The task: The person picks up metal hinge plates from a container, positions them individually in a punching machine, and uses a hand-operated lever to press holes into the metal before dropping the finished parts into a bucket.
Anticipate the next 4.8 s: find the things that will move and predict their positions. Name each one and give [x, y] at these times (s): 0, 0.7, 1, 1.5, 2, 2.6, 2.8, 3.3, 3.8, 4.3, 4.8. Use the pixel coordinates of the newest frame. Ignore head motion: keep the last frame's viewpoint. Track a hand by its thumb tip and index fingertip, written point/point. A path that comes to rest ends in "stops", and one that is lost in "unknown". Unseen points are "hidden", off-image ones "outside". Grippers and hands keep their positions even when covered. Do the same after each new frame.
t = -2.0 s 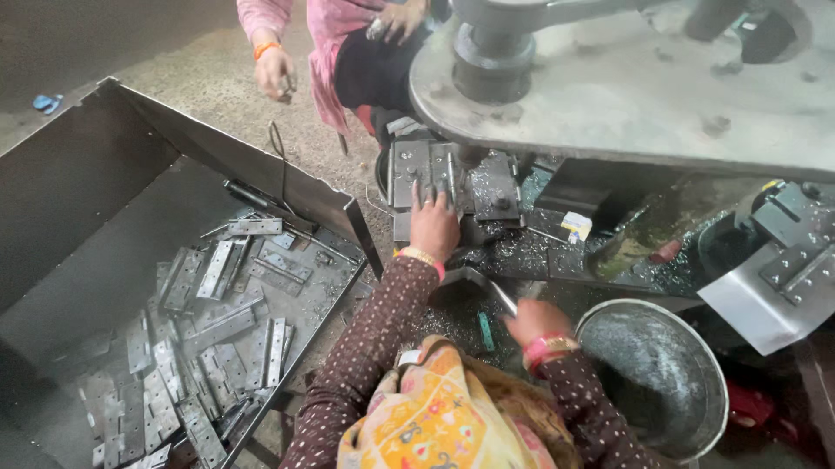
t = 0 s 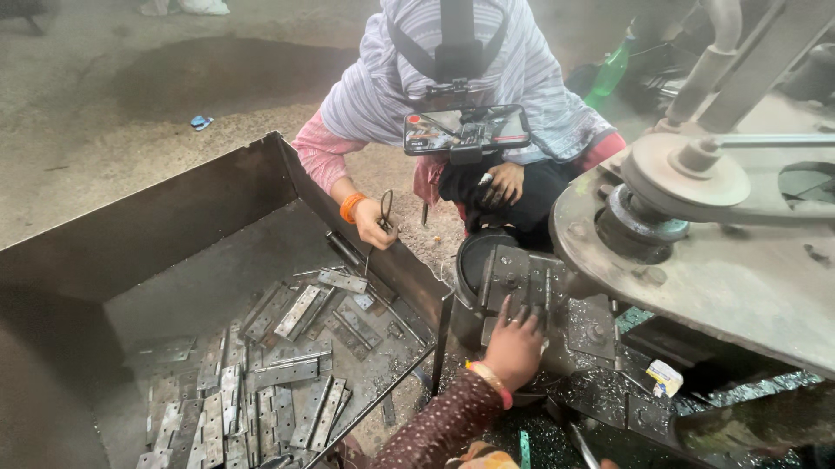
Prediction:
bent metal lever handle: [564, 423] [548, 412] [554, 406] [554, 403] [554, 408] [561, 421] [550, 400] [548, 398] [549, 405] [542, 404] [537, 403]
left hand: [543, 345]/[538, 328] [519, 335]/[506, 321] [470, 307]/[448, 270] [420, 256]/[382, 228] [419, 259]/[375, 229] [458, 318]/[436, 281] [487, 335]/[479, 302] [536, 337]/[534, 311] [538, 302]/[536, 291] [535, 305]/[532, 293] [528, 309]/[524, 296]
right hand: [572, 457]/outside [566, 453]/[590, 466] [564, 452]/[588, 466] [567, 452]/[593, 467] [571, 460]/outside [572, 464]/outside [572, 467]/outside [562, 460]/outside [563, 464]/outside [554, 465]/outside [550, 465]/outside

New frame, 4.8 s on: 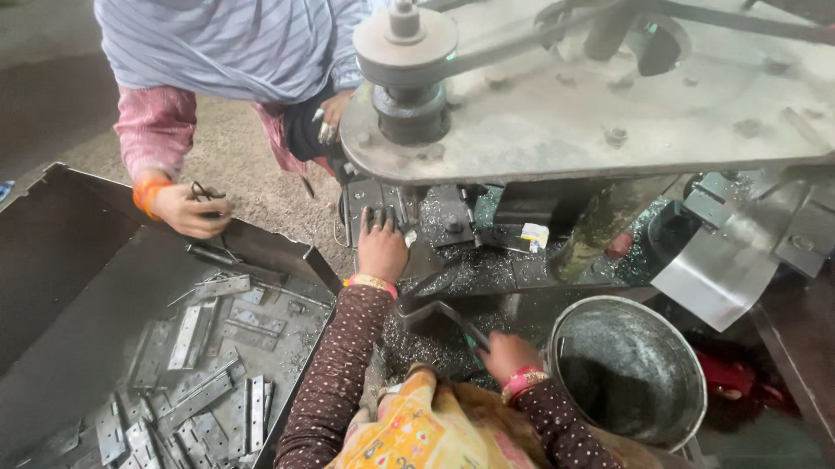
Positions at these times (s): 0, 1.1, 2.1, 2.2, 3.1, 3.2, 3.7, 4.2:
bent metal lever handle: [447, 310] [455, 304] [468, 305] [469, 302] [458, 318] stops
steel hinge plate: hidden hidden [184, 321] [195, 327] [407, 281] [420, 269] [417, 255] [419, 249]
left hand: [398, 235]/[392, 227] [365, 318]/[359, 298] [191, 342]/[186, 333] [198, 350]/[186, 337] [383, 308]/[374, 290] [398, 309]/[381, 288] [430, 287]/[416, 268] [433, 285]/[417, 264]
right hand: [475, 352]/[495, 351] [482, 346]/[505, 347] [501, 351]/[527, 352] [501, 349]/[528, 352] [483, 356]/[507, 357] [482, 355]/[506, 356] [480, 354]/[504, 354] [481, 352]/[498, 351]

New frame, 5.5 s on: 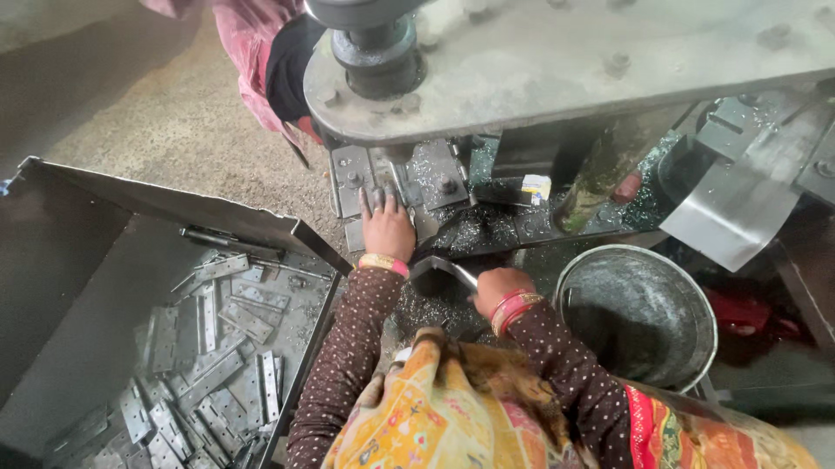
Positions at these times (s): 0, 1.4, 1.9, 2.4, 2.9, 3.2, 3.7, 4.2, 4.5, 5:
steel hinge plate: [395, 182] [421, 231] [384, 208] [378, 206] [396, 212] [397, 209] [390, 199] [386, 183] stops
left hand: [403, 214]/[399, 203] [408, 258]/[405, 252] [402, 228]/[398, 218] [397, 241]/[369, 211] [416, 243]/[398, 216] [412, 249]/[397, 224] [401, 233]/[390, 215] [398, 228]/[389, 213] [398, 220]/[391, 208] [399, 229]/[392, 213]
right hand: [473, 299]/[490, 298] [477, 305]/[496, 302] [477, 306]/[494, 303] [478, 309]/[494, 306] [483, 315]/[496, 311] [473, 307]/[490, 304] [475, 305]/[491, 305] [475, 311]/[491, 307] [481, 317]/[493, 315] [478, 312]/[487, 308]

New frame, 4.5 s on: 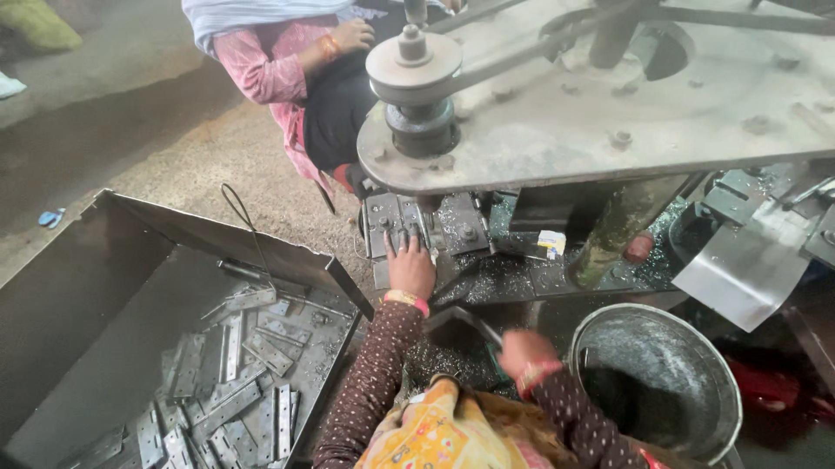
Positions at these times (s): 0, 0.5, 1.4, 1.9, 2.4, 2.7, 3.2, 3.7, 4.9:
left hand: [425, 258]/[419, 246] [426, 267]/[421, 251] [413, 252]/[412, 241] [414, 252]/[412, 241] [385, 345]/[380, 323] [362, 357]/[344, 326] [359, 333]/[324, 310] [342, 357]/[329, 331] [212, 388]/[214, 370]
right hand: [500, 359]/[511, 358] [497, 354]/[506, 350] [495, 363]/[507, 360] [493, 364]/[506, 361] [486, 353]/[503, 349] [484, 355]/[502, 349] [484, 348]/[502, 345] [483, 347]/[503, 342] [500, 352]/[530, 351]

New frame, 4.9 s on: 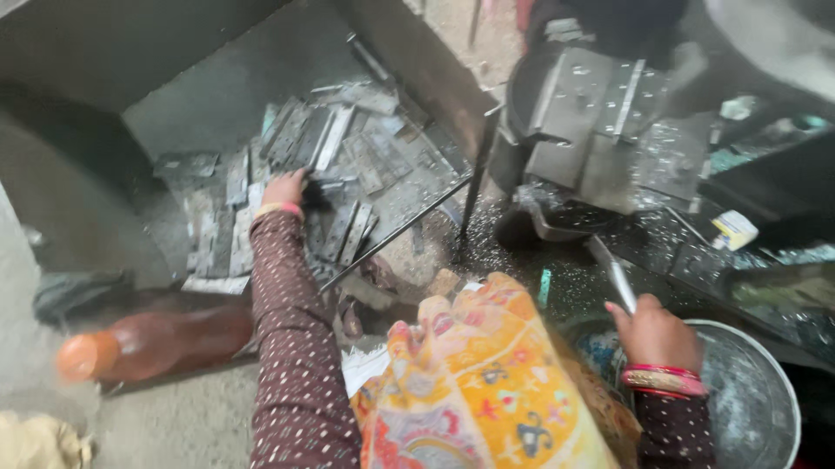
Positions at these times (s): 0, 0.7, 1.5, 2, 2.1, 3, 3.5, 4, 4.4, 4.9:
bent metal lever handle: [595, 242] [590, 247] [593, 250] [591, 251] [589, 249] [577, 249] [580, 254] [580, 242] [578, 246] [575, 253]
steel hinge plate: [311, 186] [365, 199] [584, 190] [597, 166] [597, 162] [605, 142] [606, 127] [603, 115] [608, 106] [609, 103]
left hand: [299, 187]/[306, 172] [348, 194]/[345, 171] [566, 231]/[569, 195] [579, 212]/[582, 179] [581, 208]/[583, 175] [580, 199]/[582, 167] [592, 167]/[591, 142] [588, 160]/[591, 136] [584, 153]/[589, 137] [587, 135]/[594, 123]
right hand: [610, 305]/[643, 320] [601, 304]/[626, 314] [599, 300]/[621, 309] [597, 299]/[618, 306] [596, 298]/[617, 306] [578, 307]/[592, 317] [585, 301]/[602, 310] [584, 302]/[597, 306] [588, 298]/[599, 302] [585, 306]/[600, 312]

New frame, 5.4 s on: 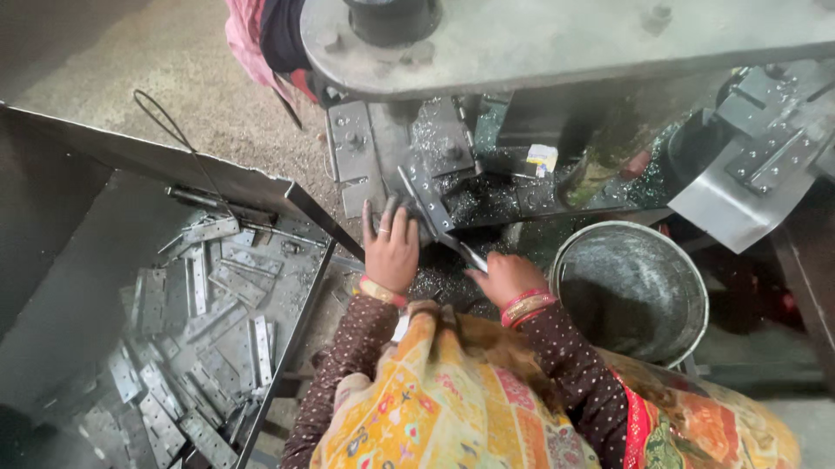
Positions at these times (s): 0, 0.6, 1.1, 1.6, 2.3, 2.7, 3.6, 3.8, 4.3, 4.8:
steel hinge plate: [420, 202] [374, 179] [398, 176] [396, 168] [393, 149] [391, 141] [392, 128] stops
steel hinge plate: hidden hidden hidden hidden hidden hidden hidden hidden [240, 276] [254, 262]
left hand: [412, 230]/[410, 219] [387, 201]/[372, 183] [414, 216]/[394, 183] [402, 204]/[391, 180] [398, 188]/[391, 167] [399, 179]/[393, 159] [334, 257]/[310, 249] [273, 271]/[243, 272] [237, 284]/[227, 282] [249, 278]/[219, 267]
right hand: [469, 274]/[494, 274] [464, 275]/[490, 275] [465, 276]/[490, 276] [470, 284]/[487, 287] [470, 277]/[487, 276] [479, 285]/[494, 285] [480, 280]/[506, 280] [480, 284]/[509, 286] [484, 283]/[511, 287] [478, 288]/[504, 288]

